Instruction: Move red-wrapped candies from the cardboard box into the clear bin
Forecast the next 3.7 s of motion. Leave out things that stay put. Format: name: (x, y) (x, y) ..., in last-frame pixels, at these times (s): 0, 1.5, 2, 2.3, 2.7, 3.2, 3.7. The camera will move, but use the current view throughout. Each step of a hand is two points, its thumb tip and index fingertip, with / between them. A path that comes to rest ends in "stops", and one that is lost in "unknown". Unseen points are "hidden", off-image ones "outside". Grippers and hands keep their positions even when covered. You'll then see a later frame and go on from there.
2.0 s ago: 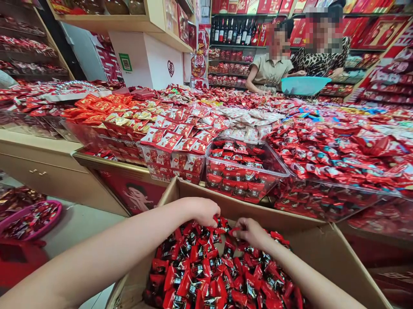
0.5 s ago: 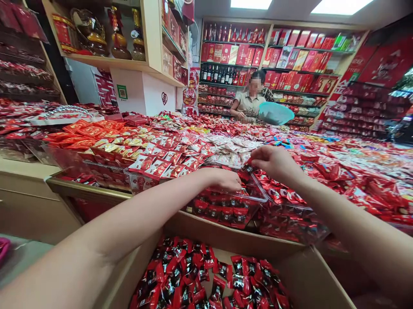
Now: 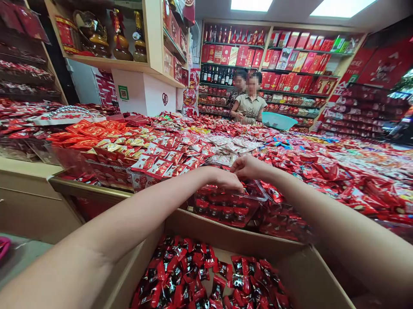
left hand: (239, 194)/(232, 193) (225, 192)/(225, 190) stops

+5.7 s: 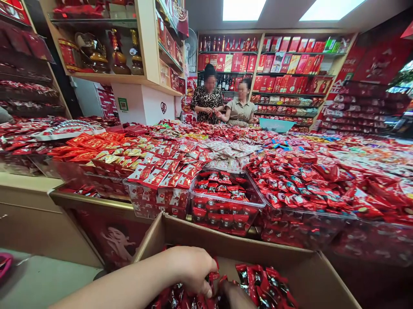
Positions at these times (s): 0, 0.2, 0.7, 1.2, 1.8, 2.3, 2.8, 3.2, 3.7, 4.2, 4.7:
red and black wrapped candy: (212, 277) (214, 276) (231, 260) (237, 251) (235, 180) (231, 189) hidden hidden hidden hidden hidden
left hand: (212, 304)/(212, 282) (215, 298)/(216, 280) (232, 263)/(229, 267) (241, 252)/(240, 250) (227, 193)/(226, 190) (226, 197)/(225, 196) (211, 198)/(212, 197) (208, 207)/(210, 202) (212, 209)/(212, 204) (212, 210)/(213, 207) (213, 196)/(215, 198)

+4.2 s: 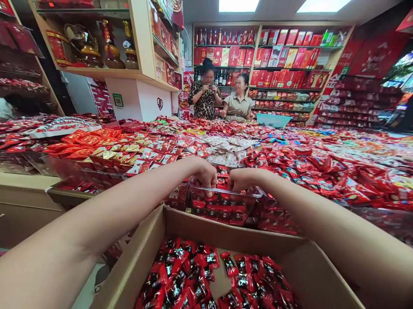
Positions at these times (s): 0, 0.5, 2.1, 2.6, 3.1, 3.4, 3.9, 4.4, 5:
red and black wrapped candy: hidden hidden hidden (224, 252) (241, 235) (234, 220) (238, 235) (236, 227) (269, 181)
left hand: (210, 202)/(210, 199) (211, 188)/(213, 190) (228, 273)/(211, 279) (225, 271)/(215, 273) (246, 257)/(247, 222) (238, 231)/(233, 210) (238, 242)/(235, 230) (231, 228)/(230, 212) (222, 195)/(226, 185)
right hand: (232, 198)/(231, 196) (232, 192)/(228, 192) (236, 249)/(233, 249) unknown

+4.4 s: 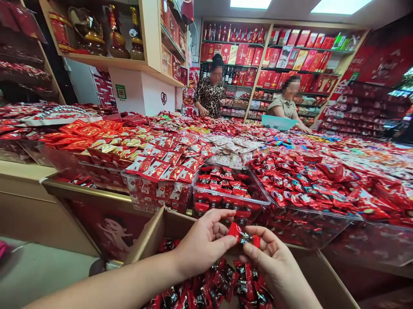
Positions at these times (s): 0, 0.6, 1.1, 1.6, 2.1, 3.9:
red and black wrapped candy: (243, 237) (285, 190) (249, 163) (248, 175) hidden hidden
left hand: (239, 239)/(238, 219) (232, 202)/(236, 190) (253, 171)/(252, 161) (240, 189)/(240, 188) (234, 194)/(233, 193) (235, 304)/(239, 278)
right hand: (246, 243)/(246, 230) (288, 195)/(288, 186) (253, 168)/(248, 159) (257, 177)/(252, 175) (258, 195)/(255, 196) unknown

